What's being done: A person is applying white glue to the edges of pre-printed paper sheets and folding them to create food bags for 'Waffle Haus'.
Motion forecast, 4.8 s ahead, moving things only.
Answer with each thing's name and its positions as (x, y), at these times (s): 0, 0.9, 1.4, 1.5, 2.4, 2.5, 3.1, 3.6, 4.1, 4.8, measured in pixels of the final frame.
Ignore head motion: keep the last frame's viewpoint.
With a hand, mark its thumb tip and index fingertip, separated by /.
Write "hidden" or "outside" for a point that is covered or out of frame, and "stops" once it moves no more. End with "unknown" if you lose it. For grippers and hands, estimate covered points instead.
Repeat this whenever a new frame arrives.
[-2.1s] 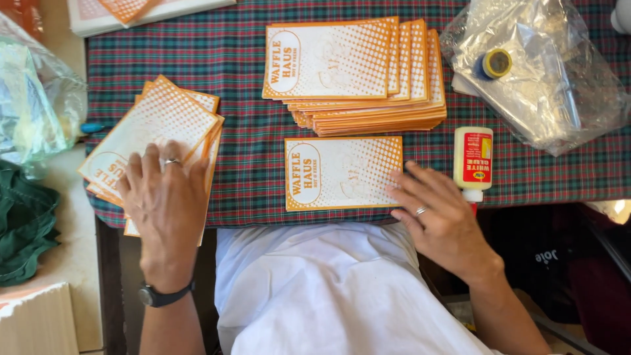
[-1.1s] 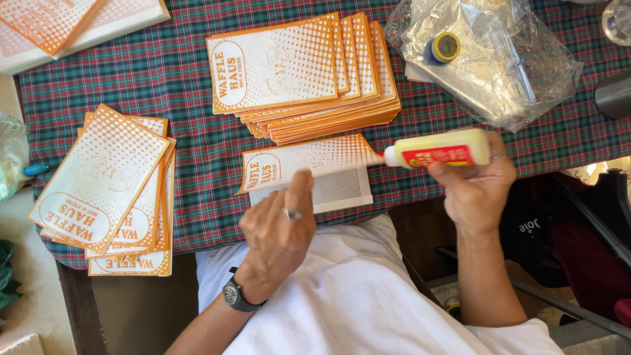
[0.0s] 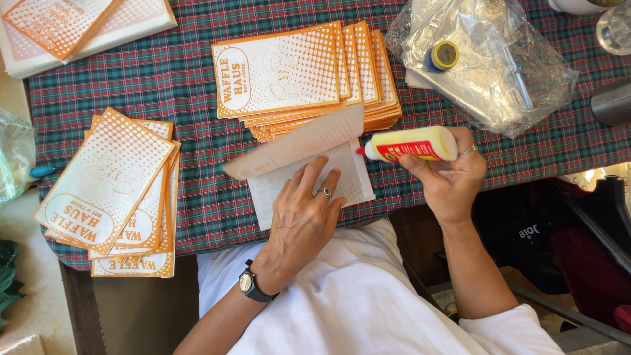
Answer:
white glue bottle: (412, 147) (441, 170) (417, 186) (391, 194) (424, 160) (428, 157) (417, 155) stops
orange and white Waffle Haus paper bag: (304, 168) (314, 172) (315, 170) (317, 165) (298, 182) (299, 182) (310, 185) stops
left hand: (341, 195)/(337, 172) (353, 205)/(325, 195) (332, 194)/(318, 198) (324, 187)/(310, 189) (318, 215)/(316, 198) (322, 236)/(322, 221) (284, 222)/(295, 217) (276, 214)/(291, 206) (278, 219)/(291, 215) (282, 227)/(286, 219)
right hand: (406, 156)/(428, 140) (436, 183)/(461, 160) (410, 198)/(432, 176) (386, 207)/(406, 183) (443, 154)/(464, 132) (438, 148)/(457, 127) (360, 216)/(353, 221) (362, 210)/(356, 214) (362, 211)/(357, 214) (360, 207)/(357, 202)

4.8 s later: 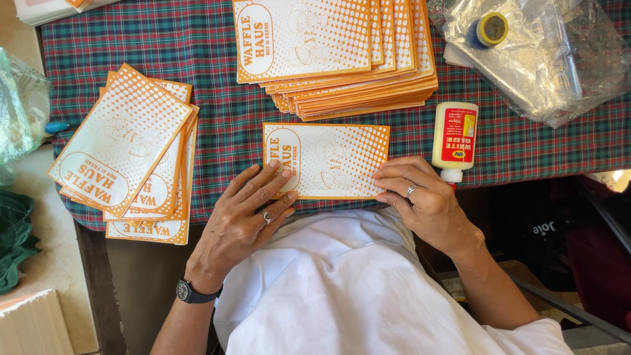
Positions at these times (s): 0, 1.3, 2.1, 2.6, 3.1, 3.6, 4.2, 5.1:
orange and white Waffle Haus paper bag: (325, 161) (329, 159) (328, 160) (327, 158) (330, 166) (107, 122) (102, 131) (102, 131)
orange and white Waffle Haus paper bag: (303, 35) (303, 35) (303, 35) (303, 35) (301, 37) (325, 154) (325, 152) (333, 148)
left hand: (292, 206)/(297, 198) (293, 206)/(286, 179) (305, 146)/(297, 120) (311, 170)/(262, 120) (326, 199)/(348, 169) (63, 134)/(67, 111) (329, 188)/(327, 170) (342, 167)/(351, 169)
right hand: (376, 190)/(373, 186) (381, 192)/(380, 135) (378, 192)/(377, 134) (383, 182)/(385, 135) (360, 96)/(338, 55) (380, 186)/(364, 171) (450, 145)/(479, 106) (447, 153)/(475, 136)

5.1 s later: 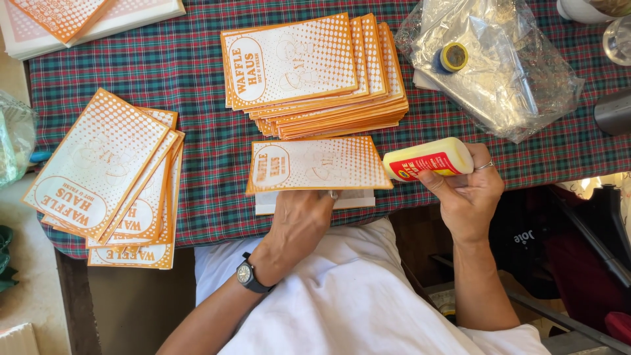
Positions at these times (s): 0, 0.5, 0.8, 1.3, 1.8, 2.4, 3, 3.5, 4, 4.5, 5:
white glue bottle: (427, 162) (423, 145) (425, 182) (432, 189) (358, 199) (340, 197) (434, 151) stops
orange and white Waffle Haus paper bag: (317, 170) (313, 169) (314, 170) (316, 168) (315, 168) (307, 161) (312, 172) stops
left hand: (327, 187)/(336, 189) (343, 202)/(337, 161) (345, 215)/(333, 164) (348, 201)/(338, 157) (332, 162)/(328, 176) (309, 151)/(327, 167) (303, 225)/(297, 232) (278, 207)/(287, 201) (271, 203)/(285, 196) (278, 210)/(290, 206) (284, 217)/(288, 205)
right hand: (422, 171)/(446, 155) (418, 154)/(443, 140) (425, 193)/(446, 176) (429, 201)/(451, 181) (362, 211)/(378, 189) (347, 215)/(370, 178) (445, 142)/(461, 125) (365, 198)/(356, 201) (363, 200)/(357, 202) (363, 199)/(359, 201) (368, 196)/(362, 186)

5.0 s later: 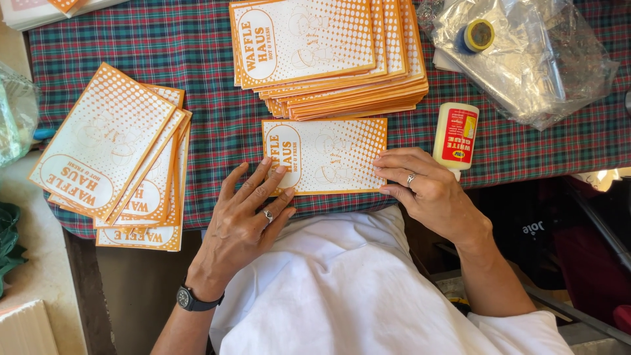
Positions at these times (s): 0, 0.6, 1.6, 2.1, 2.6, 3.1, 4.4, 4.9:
white glue bottle: (456, 138) (456, 138) (456, 138) (456, 138) (456, 138) (456, 138) (451, 137) (480, 135)
orange and white Waffle Haus paper bag: (324, 157) (323, 156) (325, 157) (324, 156) (321, 153) (313, 158) (88, 136) (88, 136)
orange and white Waffle Haus paper bag: (306, 39) (306, 39) (306, 39) (306, 39) (306, 39) (306, 39) (322, 154) (323, 155)
left hand: (291, 204)/(296, 192) (288, 197)/(286, 194) (290, 197)/(298, 191) (308, 204)/(297, 196) (334, 143)/(322, 133) (243, 167)/(240, 130) (338, 186)/(339, 170) (308, 152)/(332, 158)
right hand: (379, 185)/(373, 175) (385, 182)/(380, 166) (384, 188)/(378, 192) (378, 187)/(377, 124) (374, 182)/(371, 125) (373, 158)/(386, 122) (450, 144)/(485, 111) (478, 148)/(501, 119)

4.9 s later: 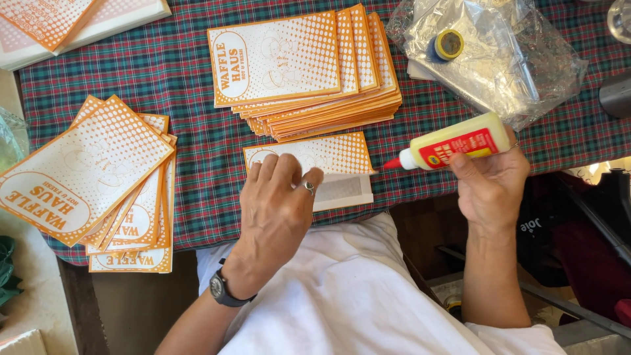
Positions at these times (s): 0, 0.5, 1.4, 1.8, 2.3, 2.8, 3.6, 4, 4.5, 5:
white glue bottle: (456, 144) (421, 154) (416, 151) (420, 181) (429, 185) (371, 198) (416, 146) (431, 140) stops
orange and white Waffle Haus paper bag: (310, 172) (311, 173) (308, 168) (307, 167) (310, 167) (306, 163) (291, 156) (303, 170) stops
left hand: (291, 172)/(314, 176) (332, 187)/(342, 187) (344, 213)/(330, 163) (346, 216)/(326, 179) (345, 198)/(329, 172) (326, 171)/(330, 166) (308, 162)/(317, 169) (336, 234)/(343, 230) (283, 214)/(291, 209) (277, 209)/(286, 202)
right hand: (456, 157)/(475, 128) (419, 165)/(439, 150) (413, 162)/(432, 147) (415, 192)/(432, 175) (423, 198)/(442, 179) (365, 210)/(379, 188) (422, 158)/(436, 120) (440, 127)/(460, 101) (362, 194)/(354, 198) (365, 194)/(354, 198)

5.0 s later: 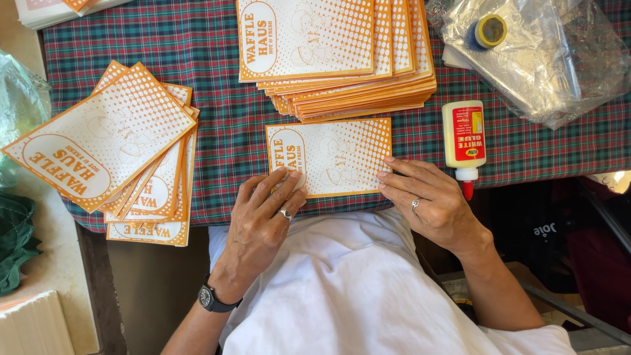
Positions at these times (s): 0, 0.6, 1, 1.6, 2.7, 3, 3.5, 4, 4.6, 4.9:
orange and white Waffle Haus paper bag: (329, 159) (329, 159) (329, 158) (330, 158) (338, 171) (354, 196) (328, 143) (312, 152) (314, 154) (308, 153)
left hand: (295, 196)/(305, 189) (299, 197)/(305, 190) (298, 197)/(304, 188) (308, 204)/(306, 191) (288, 202)/(286, 191) (289, 211)/(285, 197) (270, 182)/(278, 178) (340, 201)/(352, 188) (355, 207)/(363, 184) (327, 161)/(346, 140)
right hand: (387, 187)/(376, 190) (387, 187)/(378, 188) (388, 180)/(381, 182) (385, 174)/(380, 145) (400, 182)/(407, 170) (410, 188)/(422, 175) (401, 174)/(393, 174) (382, 169)/(376, 165) (377, 135)/(369, 104) (352, 164)/(349, 126)

